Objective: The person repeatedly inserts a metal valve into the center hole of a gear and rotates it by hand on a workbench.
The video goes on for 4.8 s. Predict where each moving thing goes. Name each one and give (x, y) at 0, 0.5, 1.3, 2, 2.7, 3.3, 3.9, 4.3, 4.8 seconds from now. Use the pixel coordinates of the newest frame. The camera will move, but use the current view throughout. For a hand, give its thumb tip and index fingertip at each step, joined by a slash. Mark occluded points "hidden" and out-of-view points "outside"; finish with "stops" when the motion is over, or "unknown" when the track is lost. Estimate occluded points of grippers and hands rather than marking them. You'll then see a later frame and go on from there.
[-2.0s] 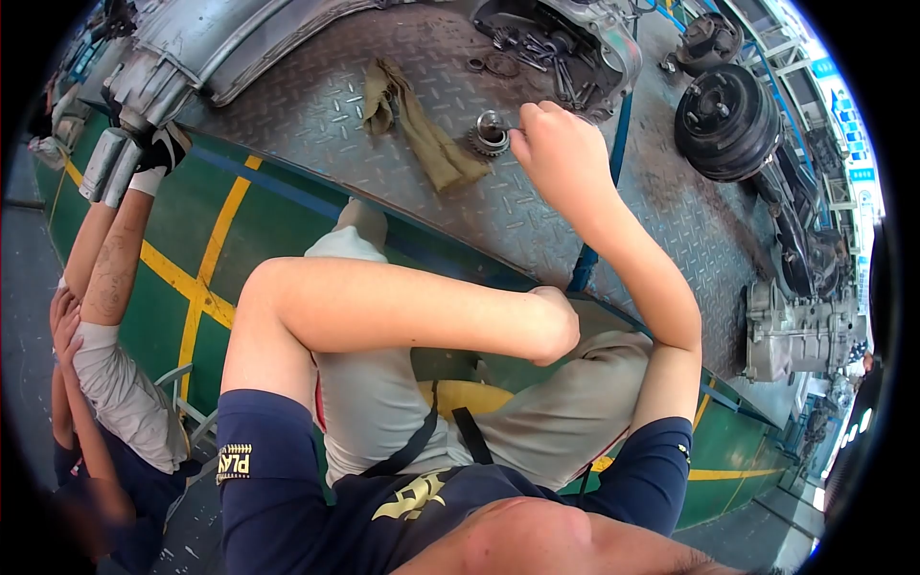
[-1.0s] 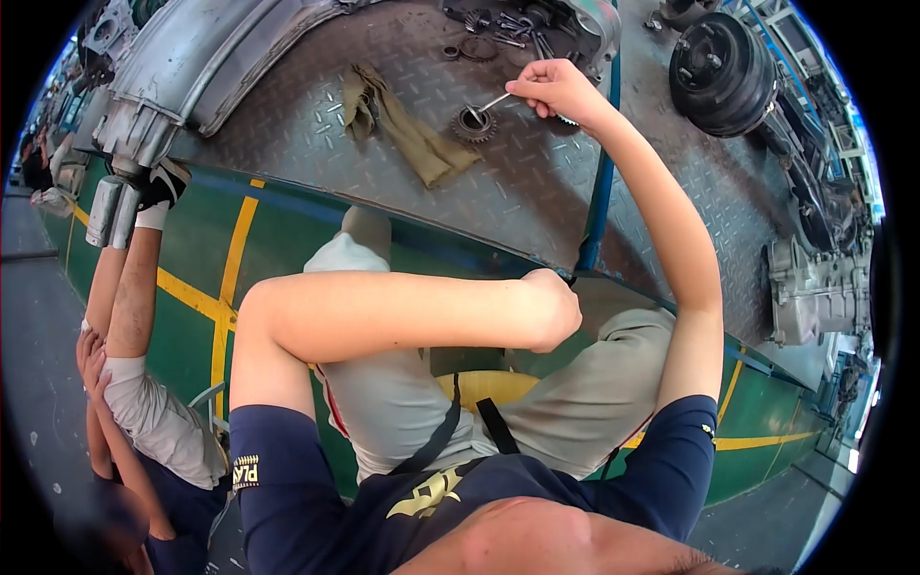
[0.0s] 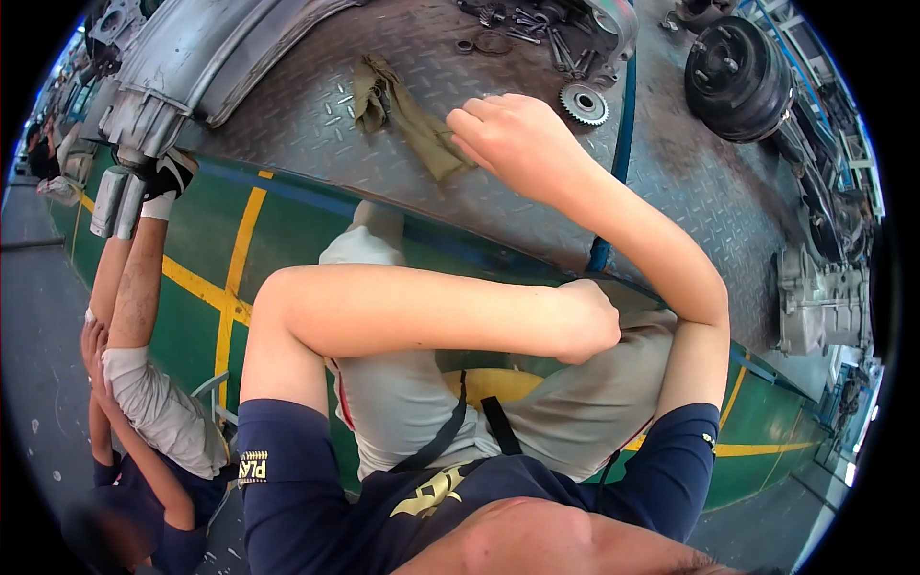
metal engine valve: (500, 106) (487, 96) (506, 106) (492, 104) (488, 91) (503, 109) (475, 138) (463, 126) (492, 94)
left hand: (570, 341)/(567, 336) (562, 336)/(555, 328) (586, 347)/(575, 336) (585, 350)/(578, 340) (584, 349)/(575, 339) (592, 355)/(585, 343) (586, 355)/(577, 343) stops
right hand: (467, 141)/(476, 131) (458, 57)/(471, 49) (541, 100)/(553, 99) (466, 152)/(470, 144) (477, 53)/(484, 57) (525, 124)/(530, 117) (460, 188)/(470, 171) (448, 149)/(452, 140) (479, 72)/(501, 73)

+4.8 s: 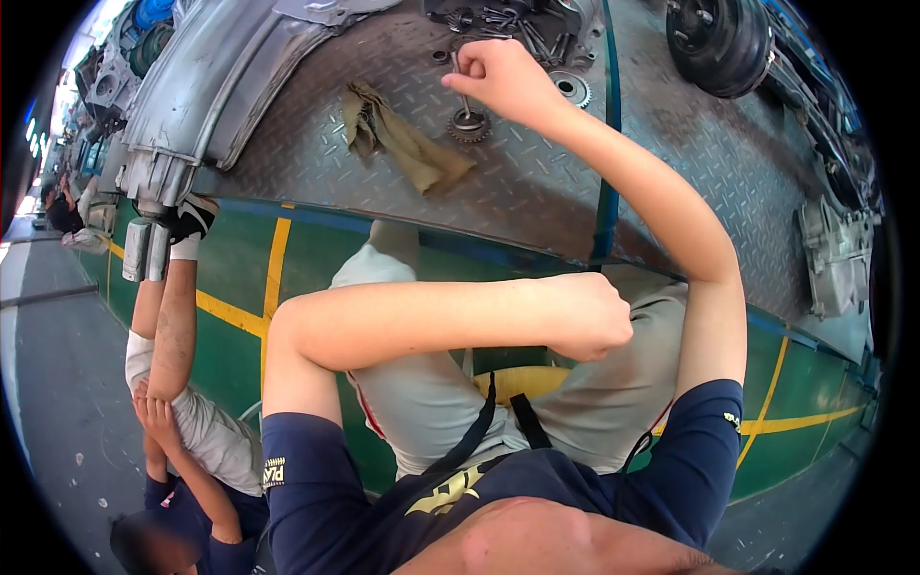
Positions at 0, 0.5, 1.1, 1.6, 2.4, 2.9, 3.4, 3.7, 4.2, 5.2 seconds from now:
metal engine valve: (464, 99) (481, 99) (488, 121) (466, 105) (480, 101) (465, 114) (462, 104) (461, 99) (473, 101) (464, 111)
right hand: (446, 81)/(468, 78) (485, 75)/(499, 79) (519, 130)/(521, 122) (440, 142)/(448, 136) (486, 71)/(507, 72) (482, 131)/(489, 127) (445, 119)/(455, 111) (439, 75)/(469, 74) (475, 56)/(518, 76) (490, 109)/(488, 99)

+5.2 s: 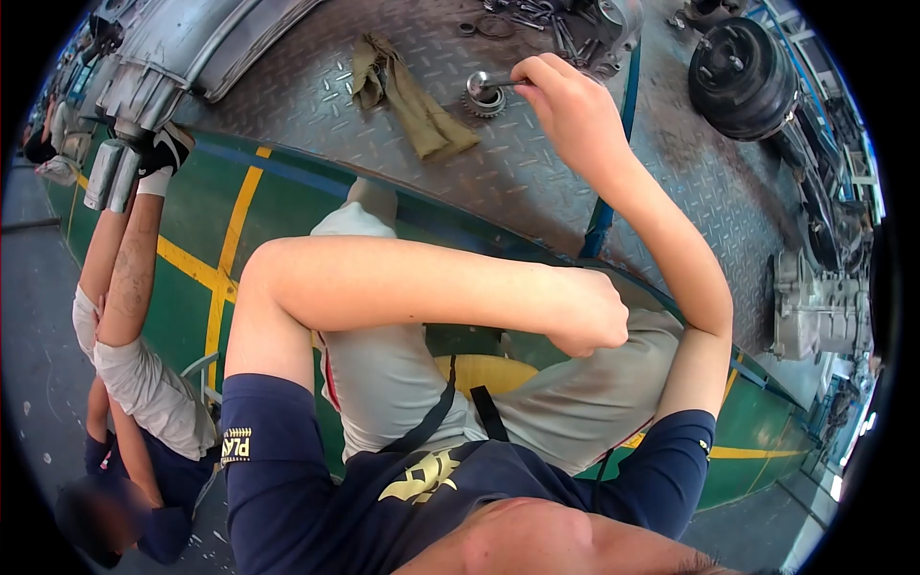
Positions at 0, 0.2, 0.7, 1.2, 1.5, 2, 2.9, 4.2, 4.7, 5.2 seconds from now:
right hand: (521, 88)/(522, 78) (499, 76)/(504, 69) (479, 37)/(502, 39) (511, 41)/(549, 67) (530, 55)/(550, 78) (549, 84)/(552, 75) (489, 70)/(497, 59) (510, 68)/(506, 57) (495, 56)/(507, 48) (504, 56)/(524, 50)

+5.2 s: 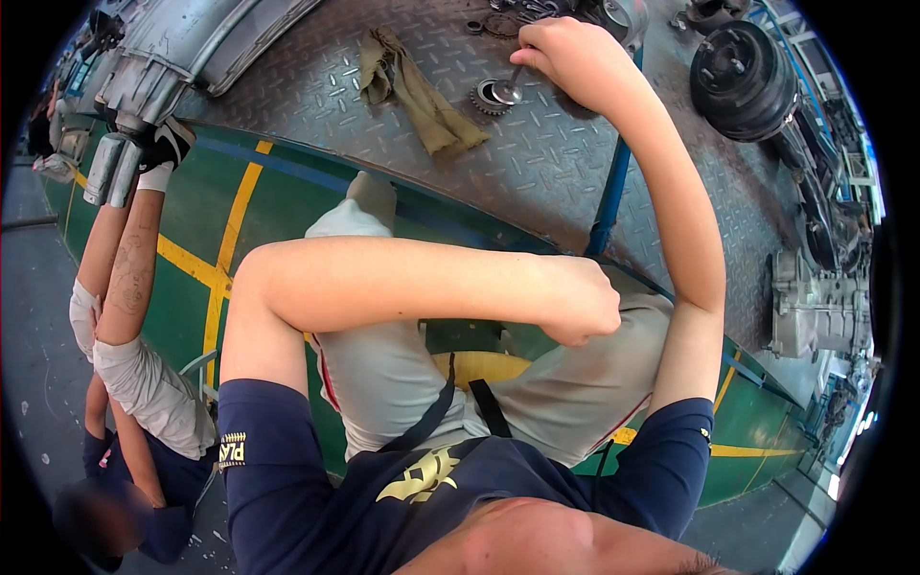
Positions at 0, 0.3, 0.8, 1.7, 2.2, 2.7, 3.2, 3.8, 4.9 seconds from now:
metal engine valve: (512, 79) (514, 91) (503, 90) (501, 84) (503, 82) (495, 80) (497, 75) (501, 80) (493, 80)
right hand: (514, 55)/(533, 49) (524, 74)/(552, 73) (497, 73)/(533, 72) (501, 64)/(519, 57) (492, 59)/(527, 61) (500, 58)/(510, 51) (523, 56)/(504, 46) (534, 72)/(533, 67) (486, 64)/(534, 72)

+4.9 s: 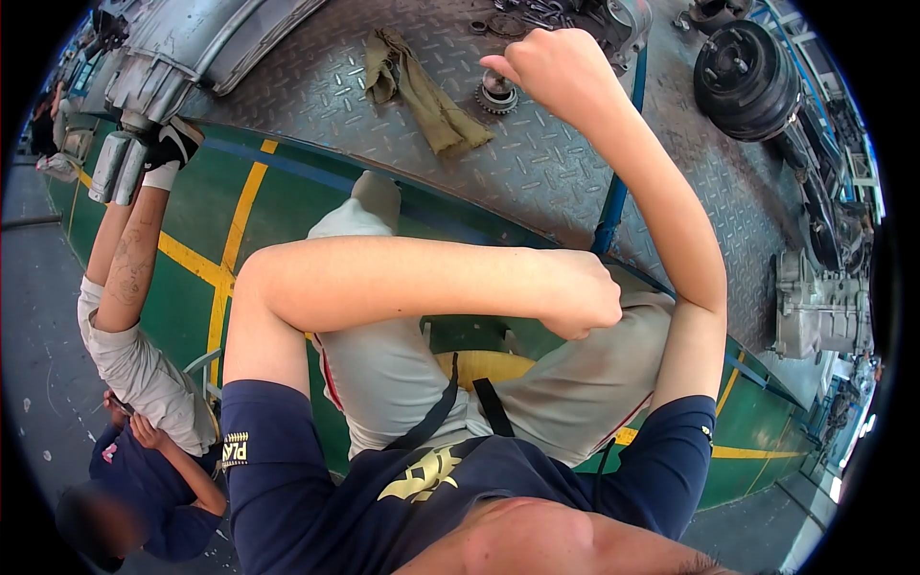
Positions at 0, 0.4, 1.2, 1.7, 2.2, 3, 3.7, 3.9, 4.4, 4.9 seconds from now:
right hand: (490, 64)/(538, 71) (499, 66)/(536, 71) (521, 70)/(518, 58) (492, 52)/(496, 46) (509, 38)/(519, 47) (502, 69)/(525, 65) (468, 46)/(484, 45) (468, 45)/(485, 52) (479, 43)/(493, 51) (497, 63)/(506, 70)

